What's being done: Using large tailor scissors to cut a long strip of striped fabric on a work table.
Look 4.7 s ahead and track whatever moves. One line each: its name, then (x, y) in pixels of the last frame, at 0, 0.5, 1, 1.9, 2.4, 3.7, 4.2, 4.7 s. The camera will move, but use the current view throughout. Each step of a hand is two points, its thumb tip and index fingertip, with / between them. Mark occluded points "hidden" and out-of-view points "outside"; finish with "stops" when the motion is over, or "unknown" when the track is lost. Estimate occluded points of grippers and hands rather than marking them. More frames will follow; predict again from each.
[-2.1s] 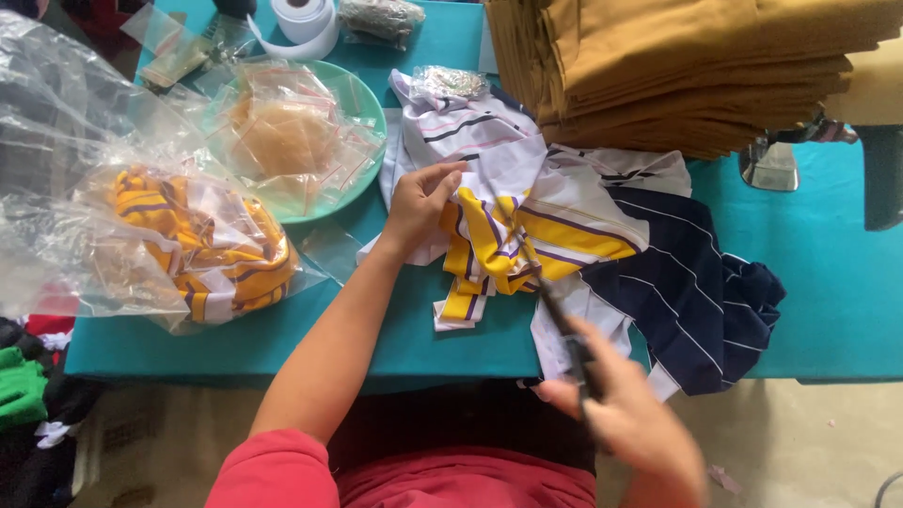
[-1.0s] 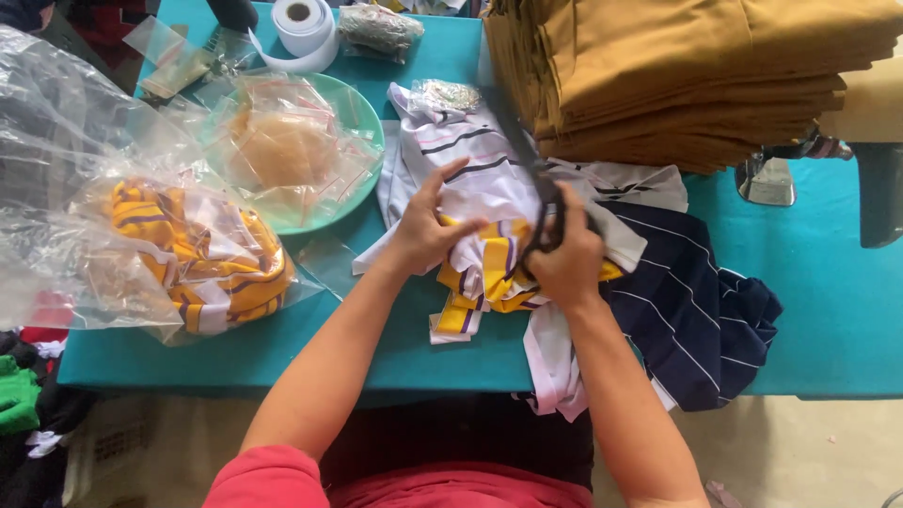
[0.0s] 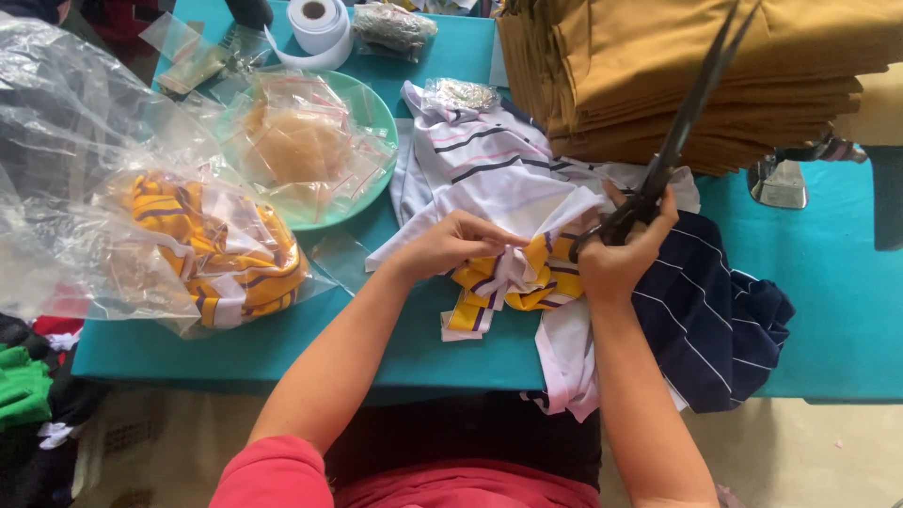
large black tailor scissors: (663, 164) (649, 163) (642, 173) (549, 189) (514, 313) (482, 281) (484, 268) (485, 262)
yellow, white and purple striped fabric panel: (536, 265) (529, 271) (522, 237) (505, 243) (543, 247) stops
left hand: (505, 247)/(526, 238) (481, 249)/(519, 236) (465, 204)/(486, 188) (467, 199)/(476, 172) (466, 196)/(477, 175) (463, 187)/(472, 174) (457, 179)/(470, 169) (459, 179)/(475, 165)
right hand: (591, 206)/(664, 176) (571, 214)/(639, 180) (555, 216)/(645, 183) (513, 277)/(548, 213) (562, 385)/(508, 338) (505, 340)/(476, 289) (502, 325)/(476, 277) (500, 318)/(478, 270)

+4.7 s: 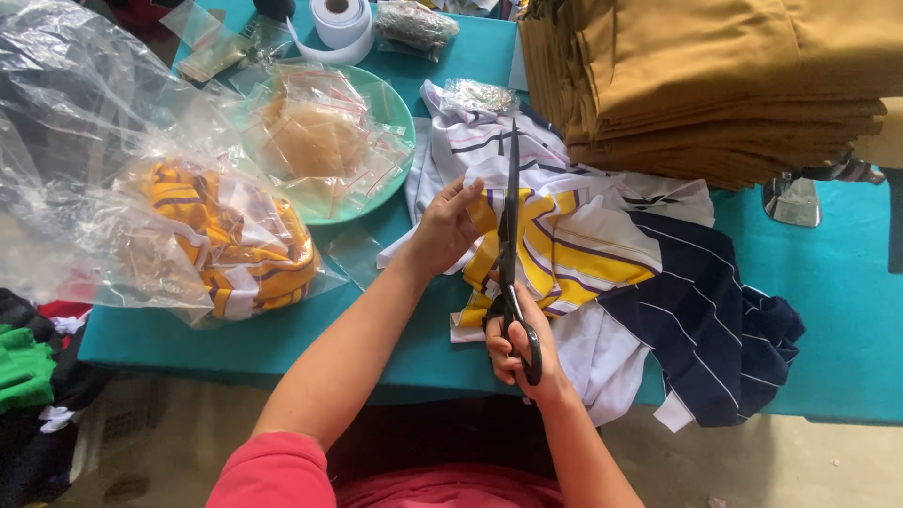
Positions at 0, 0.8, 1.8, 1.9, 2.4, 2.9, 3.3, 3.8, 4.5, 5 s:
large black tailor scissors: (508, 265) (506, 264) (502, 260) (502, 258) (575, 207) (592, 248) (586, 259) stops
yellow, white and purple striped fabric panel: (562, 254) (559, 252) (560, 252) (558, 251) (540, 258) (545, 277) (548, 280) (527, 259) (541, 274) (541, 274)
narrow yellow and white fabric strip: hidden hidden hidden hidden (482, 279) (483, 289) (485, 294) (475, 268) (539, 419) (536, 422)
left hand: (478, 180)/(494, 167) (477, 181)/(497, 167) (478, 182)/(494, 173) (479, 179)/(494, 173) (509, 197)/(512, 187) (517, 221)/(505, 225) (527, 217)/(505, 223) (478, 175)/(461, 194) (544, 434)/(542, 428) (539, 383)/(542, 371)
right hand: (516, 322)/(492, 272) (501, 317)/(493, 272) (487, 310)/(487, 274) (485, 309)/(487, 271) (558, 289)/(588, 220) (589, 304)/(599, 274) (626, 277)/(645, 239) (538, 274)/(555, 245) (540, 459)/(483, 411) (534, 491)/(511, 459)

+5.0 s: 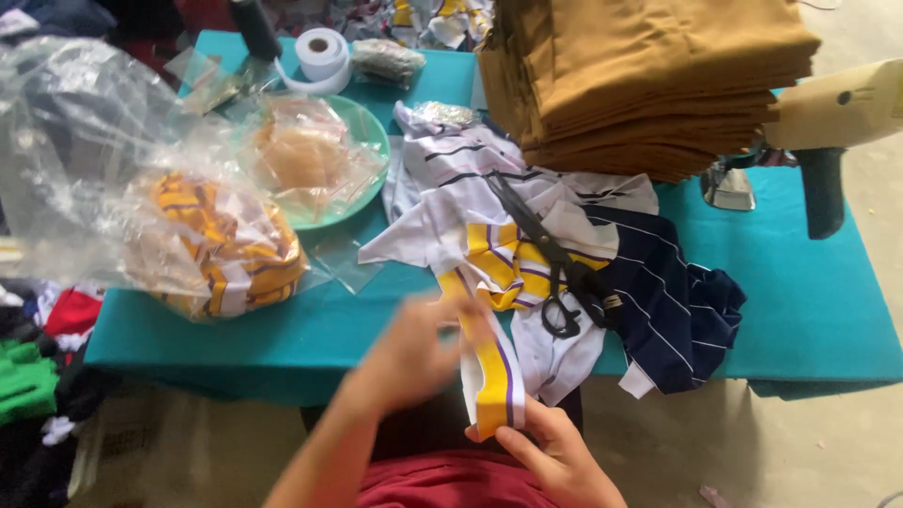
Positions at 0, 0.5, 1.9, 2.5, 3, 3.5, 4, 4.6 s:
narrow yellow and white fabric strip: (487, 360) (462, 350) (446, 320) (407, 35) (411, 52) (414, 61) (446, 36) (460, 61)
left hand: (490, 330)/(494, 324) (456, 426)/(460, 416) (384, 281)/(391, 292) (392, 298)/(390, 314) (421, 189)/(419, 190) (416, 101)/(413, 83) (450, 84)/(437, 88) (472, 95)/(469, 95)
right hand: (496, 432)/(477, 411) (454, 442)/(461, 446) (451, 328)/(457, 320) (455, 105)/(454, 81) (572, 297)/(573, 285) (568, 302)/(570, 296) stops

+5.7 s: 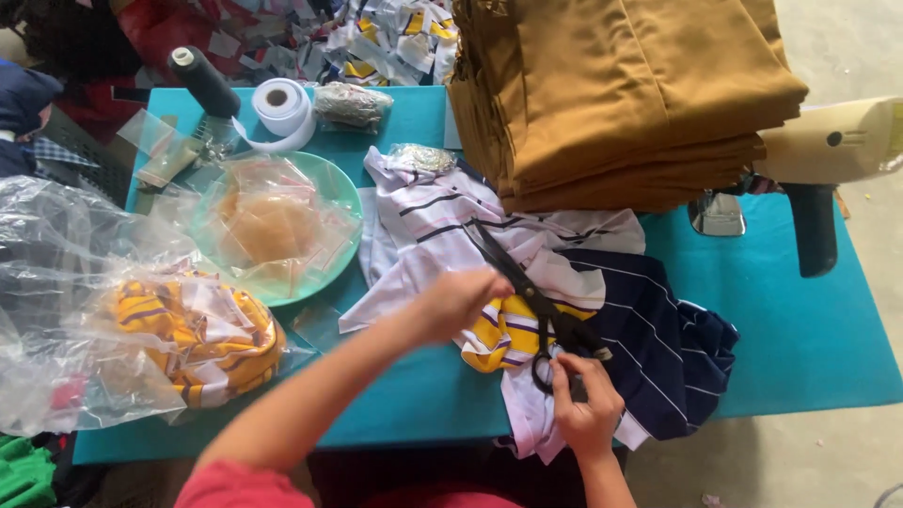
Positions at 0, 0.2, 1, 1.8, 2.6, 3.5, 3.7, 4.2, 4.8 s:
large black tailor scissors: (536, 299) (536, 299) (531, 295) (562, 295) (585, 249) (570, 274) (581, 284) stops
yellow, white and purple striped fabric panel: (502, 333) (502, 333) (504, 330) (523, 339) (508, 247) (459, 337) (462, 356) (479, 362) (455, 262)
left hand: (506, 291)/(504, 297) (535, 411)/(563, 368) (483, 323)/(484, 313) (465, 311)/(468, 307) (422, 305)/(432, 293) (455, 411)/(479, 376) (497, 466)/(506, 401) (392, 264)/(425, 238) (393, 92)/(338, 68)
right hand: (556, 364)/(559, 359) (578, 374)/(570, 343) (531, 319)/(549, 288) (570, 324)/(576, 298) (593, 276)/(586, 245) (582, 302)/(589, 270) (562, 487)/(497, 376) outside (485, 397)/(504, 313)

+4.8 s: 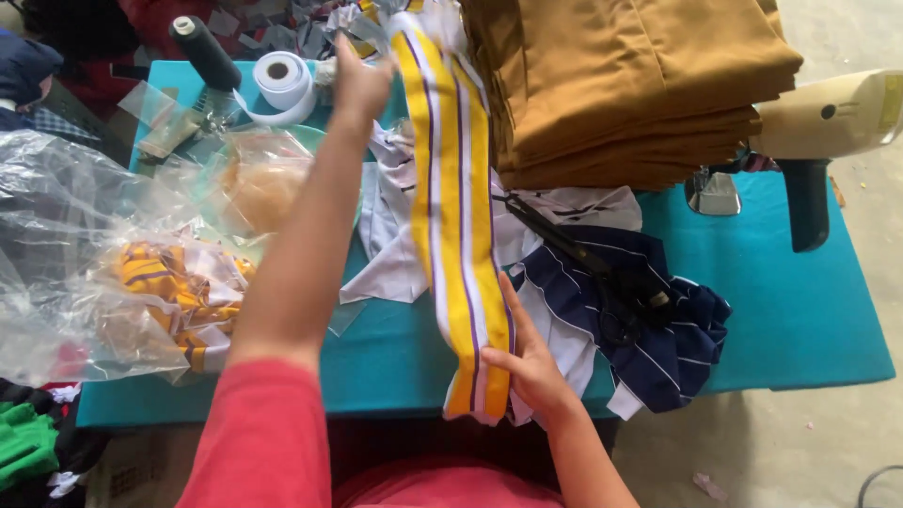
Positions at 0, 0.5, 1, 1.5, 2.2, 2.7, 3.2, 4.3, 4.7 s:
yellow, white and purple striped fabric panel: (454, 226) (444, 231) (446, 249) (455, 242) (456, 227) (448, 218) (455, 235) (450, 187) (451, 201)
left hand: (395, 59)/(339, 33) (439, 350)/(451, 324) (453, 262)/(460, 266) (441, 96)/(431, 84) (462, 41)/(437, 30) (477, 349)/(486, 359) (430, 235)/(419, 284) (454, 148)/(444, 147) (447, 285)/(469, 296)
right hand: (482, 352)/(502, 275) (488, 377)/(483, 302) (494, 387)/(488, 340) (487, 345)/(480, 325) (473, 320)/(492, 260) (475, 266)/(489, 210) (482, 342)/(501, 276) (484, 299)/(498, 234) (487, 295)/(496, 229)

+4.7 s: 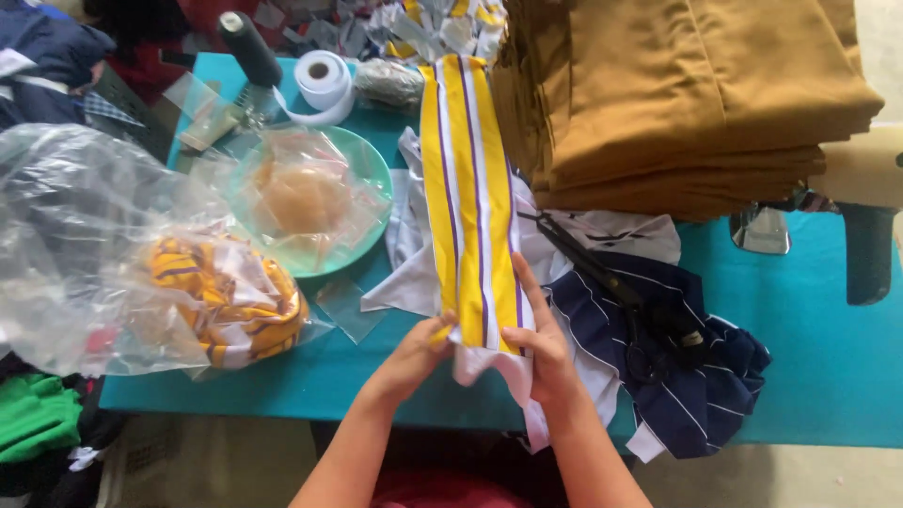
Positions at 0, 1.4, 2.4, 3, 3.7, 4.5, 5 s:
large black tailor scissors: (610, 279) (607, 281) (665, 299) (454, 382) (505, 410) (487, 374) (452, 410)
yellow, white and purple striped fabric panel: (473, 226) (479, 244) (469, 244) (453, 232) stops
left hand: (463, 311)/(485, 323) (468, 365)/(483, 356) (463, 364)/(474, 351) (445, 357)/(468, 350) (451, 414)/(435, 362) (489, 428)/(478, 431) (481, 386)/(472, 377)
right hand: (504, 324)/(517, 252) (628, 314)/(640, 296) (662, 327)/(696, 311) (470, 419)/(441, 409) (492, 438)/(490, 440) (495, 456)/(490, 415) outside/(467, 452)

